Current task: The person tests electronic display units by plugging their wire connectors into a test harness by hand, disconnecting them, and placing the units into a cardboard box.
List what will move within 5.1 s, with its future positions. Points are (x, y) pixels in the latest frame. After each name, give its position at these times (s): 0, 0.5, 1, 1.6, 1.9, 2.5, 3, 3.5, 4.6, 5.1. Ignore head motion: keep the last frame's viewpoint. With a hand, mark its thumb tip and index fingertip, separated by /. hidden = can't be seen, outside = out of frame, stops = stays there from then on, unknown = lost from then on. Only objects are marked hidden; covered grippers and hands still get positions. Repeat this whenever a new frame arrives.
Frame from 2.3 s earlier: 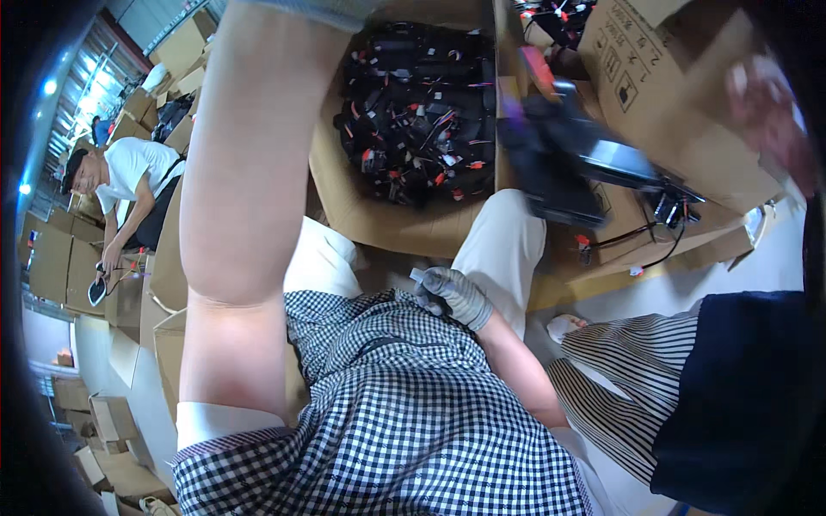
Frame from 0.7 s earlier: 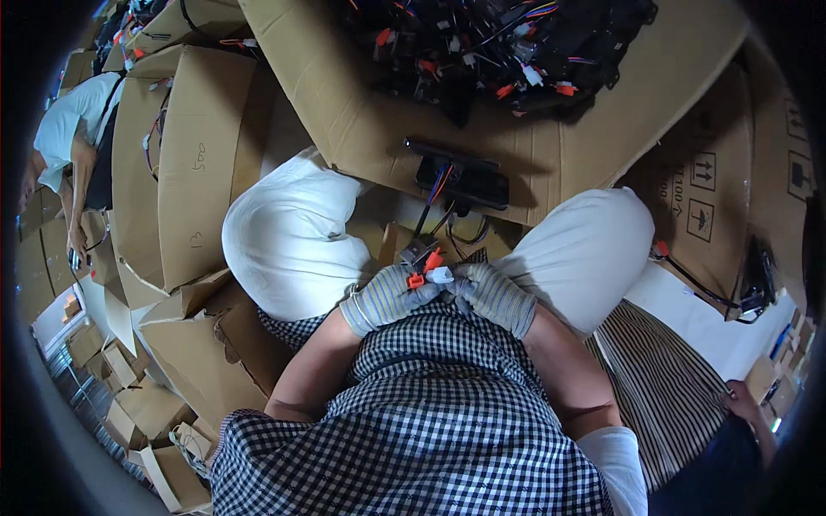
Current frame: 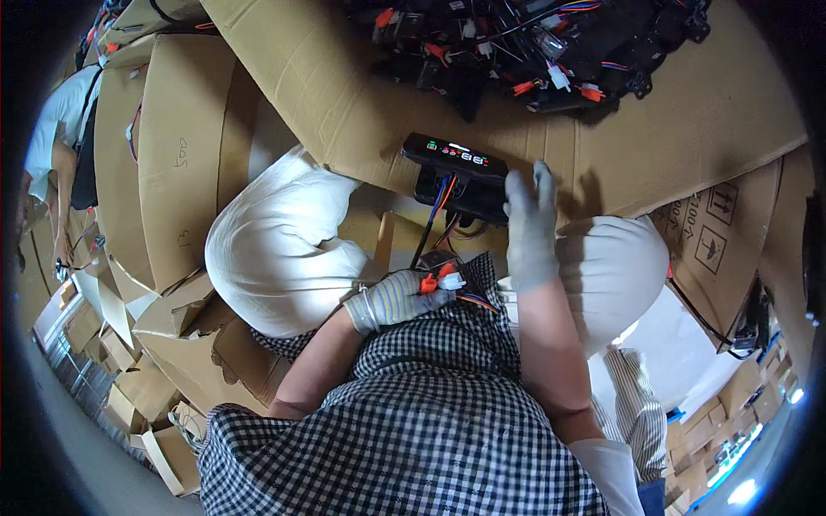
pair of black display units with wires: (458, 174) (431, 158) (429, 148) (434, 143) (436, 145) (435, 150) (441, 150) (441, 149) (417, 172) (220, 272)
test harness cable with white plug: (465, 289) (473, 286) (472, 272) (447, 239) (460, 233) (441, 266) (434, 272) (431, 259) (450, 231) (484, 196)
left hand: (449, 298)/(449, 285) (459, 299)/(452, 286) (459, 285)/(449, 273) (434, 240)/(440, 219) (430, 246)/(442, 234) (430, 269)/(434, 266) (428, 269)/(430, 271) (423, 261)/(424, 277) (424, 243)/(438, 233) (119, 449)/(103, 432)
right hand: (502, 183)/(524, 166) (476, 159)/(493, 137) (472, 149)/(489, 121) (465, 236)/(465, 230) (477, 235)/(471, 234) (450, 266)/(452, 260) (442, 274)/(448, 271) (446, 253)/(449, 246) (462, 246)/(456, 242) (484, 204)/(477, 198)

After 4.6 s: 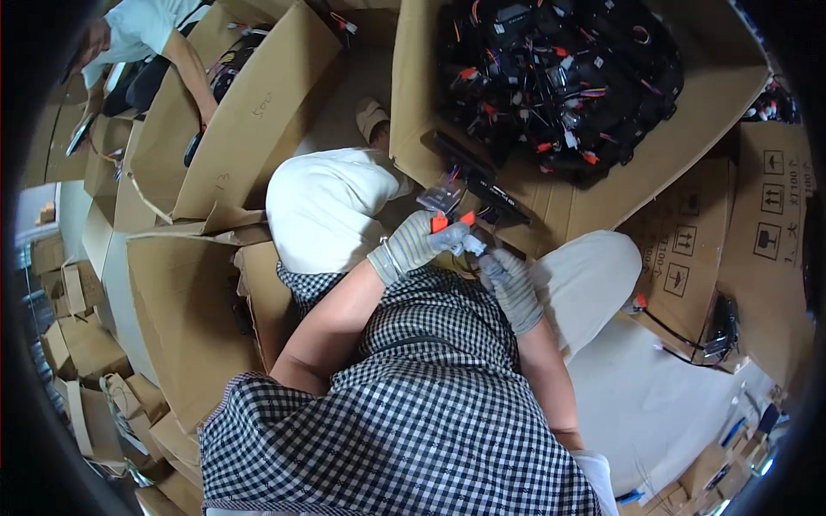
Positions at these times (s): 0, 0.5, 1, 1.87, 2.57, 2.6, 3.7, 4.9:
pair of black display units with wires: (475, 178) (268, 206) (233, 311) hidden hidden hidden hidden hidden
test harness cable with white plug: (475, 245) (506, 222) (484, 233) (476, 216) (476, 210) (477, 211) (468, 237) (479, 217)
left hand: (471, 230)/(474, 236) (47, 333)/(40, 302) (172, 266)/(181, 261) (527, 111)/(546, 95) (500, 155)/(499, 146) (500, 162)/(498, 154) (459, 159)/(440, 147) (434, 206)/(444, 200)
right hand: (485, 257)/(476, 258) (506, 228)/(499, 224) (488, 240)/(483, 247) (485, 223)/(484, 219) (483, 215)/(483, 218) (483, 216)/(483, 219) (474, 238)/(477, 234) (480, 225)/(483, 223)

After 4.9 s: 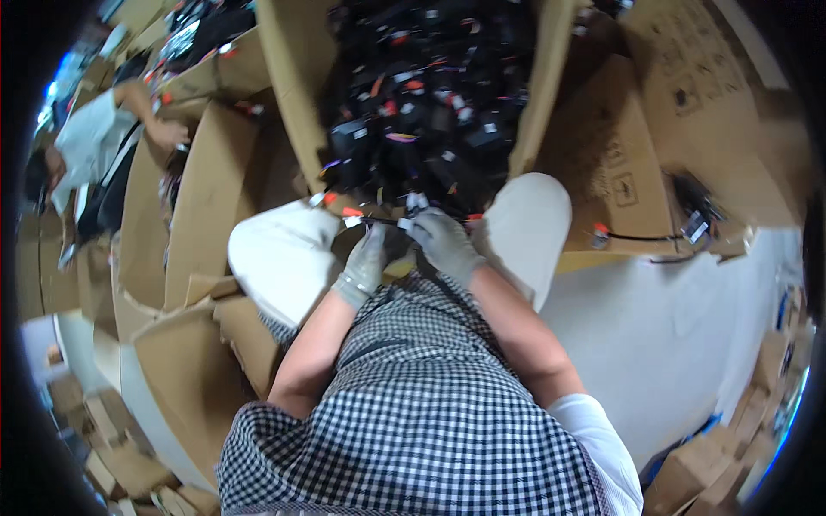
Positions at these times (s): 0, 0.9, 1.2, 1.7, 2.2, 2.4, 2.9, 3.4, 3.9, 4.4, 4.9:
test harness cable with white plug: (407, 224) (414, 255) (410, 281) (424, 276) (448, 318) (446, 313) (443, 307) (301, 379) (349, 294) (481, 240) (381, 176)
black display unit with wires: hidden (434, 201) (438, 200) (443, 192) (442, 149) (422, 163) (419, 162) (188, 282) hidden hidden hidden
left hand: (376, 233)/(380, 224) (401, 269)/(413, 261) (402, 286)/(405, 286) (416, 295)/(420, 275) (421, 320)/(428, 304) (420, 319)/(423, 303) (418, 315)/(417, 300) (301, 399)/(273, 378) (219, 325)/(204, 312) (393, 221)/(396, 212) (346, 189)/(352, 182)
right hand: (409, 231)/(413, 229) (421, 254)/(424, 251) (419, 281)/(422, 282) (451, 201)/(461, 200) (471, 174)/(464, 156) (453, 182)/(449, 163) (451, 184)/(446, 162) (251, 309)/(233, 295) (396, 305)/(386, 310) (506, 247)/(482, 249) (591, 283)/(595, 306)

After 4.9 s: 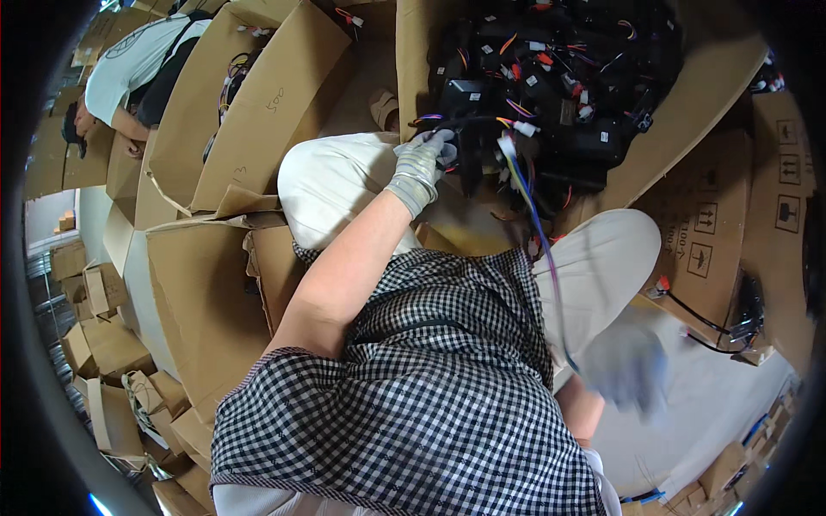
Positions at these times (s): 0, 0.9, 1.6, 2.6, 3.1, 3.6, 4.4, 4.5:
test harness cable with white plug: (508, 148) (536, 196) (455, 249) (526, 171) (445, 134) (482, 246) (482, 194) (491, 183)
bunch of black display units with wires: (467, 161) (468, 164) (474, 156) (458, 148) (440, 158) (484, 176) (453, 156) (457, 148)
left hand: (442, 136)/(450, 131) (495, 184)/(509, 173) (441, 231)/(440, 233) (461, 247)/(462, 219) (481, 233)/(477, 228) (473, 167)/(480, 173) (383, 168)/(410, 151) (397, 168)/(417, 153)
right hand: (663, 355)/(658, 380) (547, 204)/(536, 202) (450, 246)/(456, 257) (529, 174)/(518, 187) (457, 137)/(445, 134) (487, 253)/(483, 246) (487, 199)/(480, 197) (499, 187)/(486, 190)

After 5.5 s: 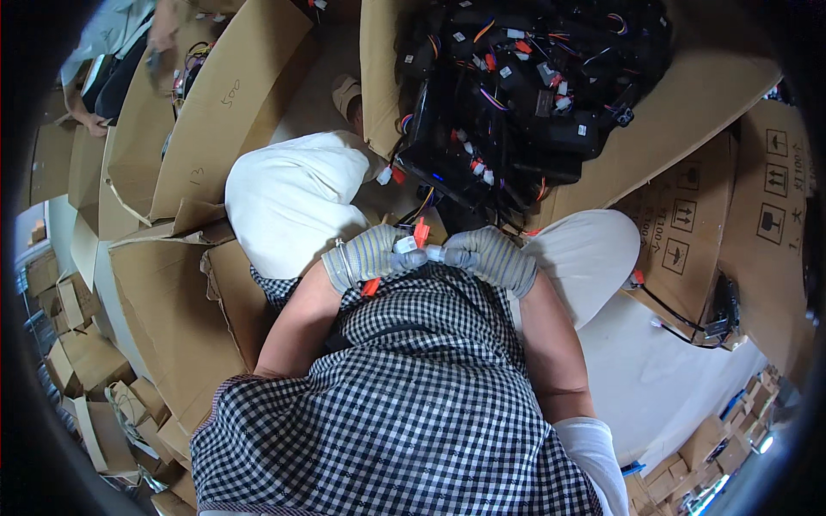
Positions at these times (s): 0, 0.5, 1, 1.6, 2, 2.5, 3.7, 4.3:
test harness cable with white plug: (436, 254) (441, 254) (467, 134) (451, 82) (474, 149) (474, 166) (471, 199) (470, 248)
bunch of black display units with wires: (441, 165) (441, 165) (434, 166) (443, 155) (431, 128) (440, 124) (431, 145) (433, 125)
left hand: (419, 265)/(408, 256) (427, 267)/(419, 256) (448, 250)/(454, 243) (457, 233)/(454, 235) (402, 170)/(413, 147) (424, 185)/(431, 162) (430, 200)/(429, 194) (453, 255)/(453, 241)
right hand: (443, 255)/(449, 261) (446, 256)/(452, 266) (469, 140)/(468, 151) (450, 80)/(447, 90) (486, 157)/(471, 151) (485, 171)/(471, 184) (484, 192)/(474, 202) (425, 150)/(428, 131)

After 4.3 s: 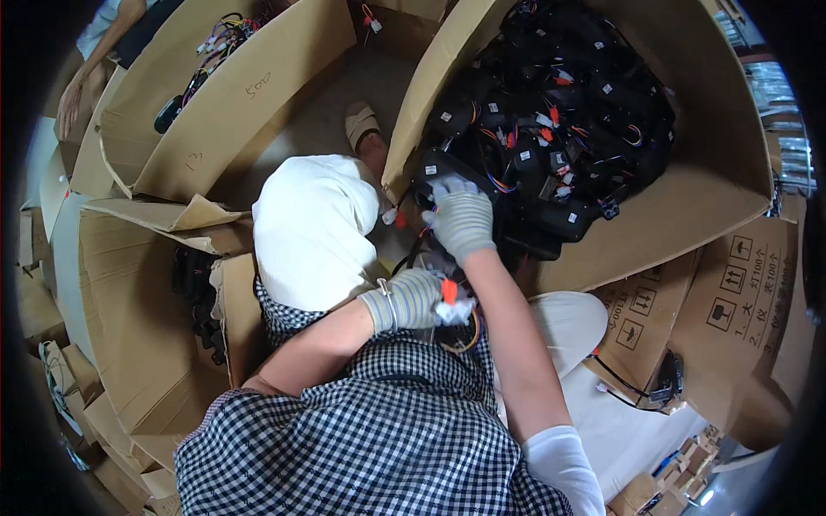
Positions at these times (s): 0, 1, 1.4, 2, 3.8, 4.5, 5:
test harness cable with white plug: (462, 310) (456, 307) (410, 228) (496, 142) (489, 246) (471, 270) (442, 260)
bunch of black display units with wires: (452, 187) (460, 178) (419, 190) (415, 192) (440, 235) (451, 211) (449, 206)
left hand: (446, 313)/(447, 300) (441, 312)/(431, 298) (420, 235)/(416, 231) (416, 239)/(424, 234) (432, 208)/(439, 196) (444, 260)/(457, 246) (406, 252)/(414, 243)
right hand: (435, 208)/(442, 190) (473, 205)/(475, 182) (464, 270)/(452, 269) (499, 160)/(492, 164) (492, 270)/(484, 255) (493, 276)/(470, 285) (449, 259)/(437, 272)

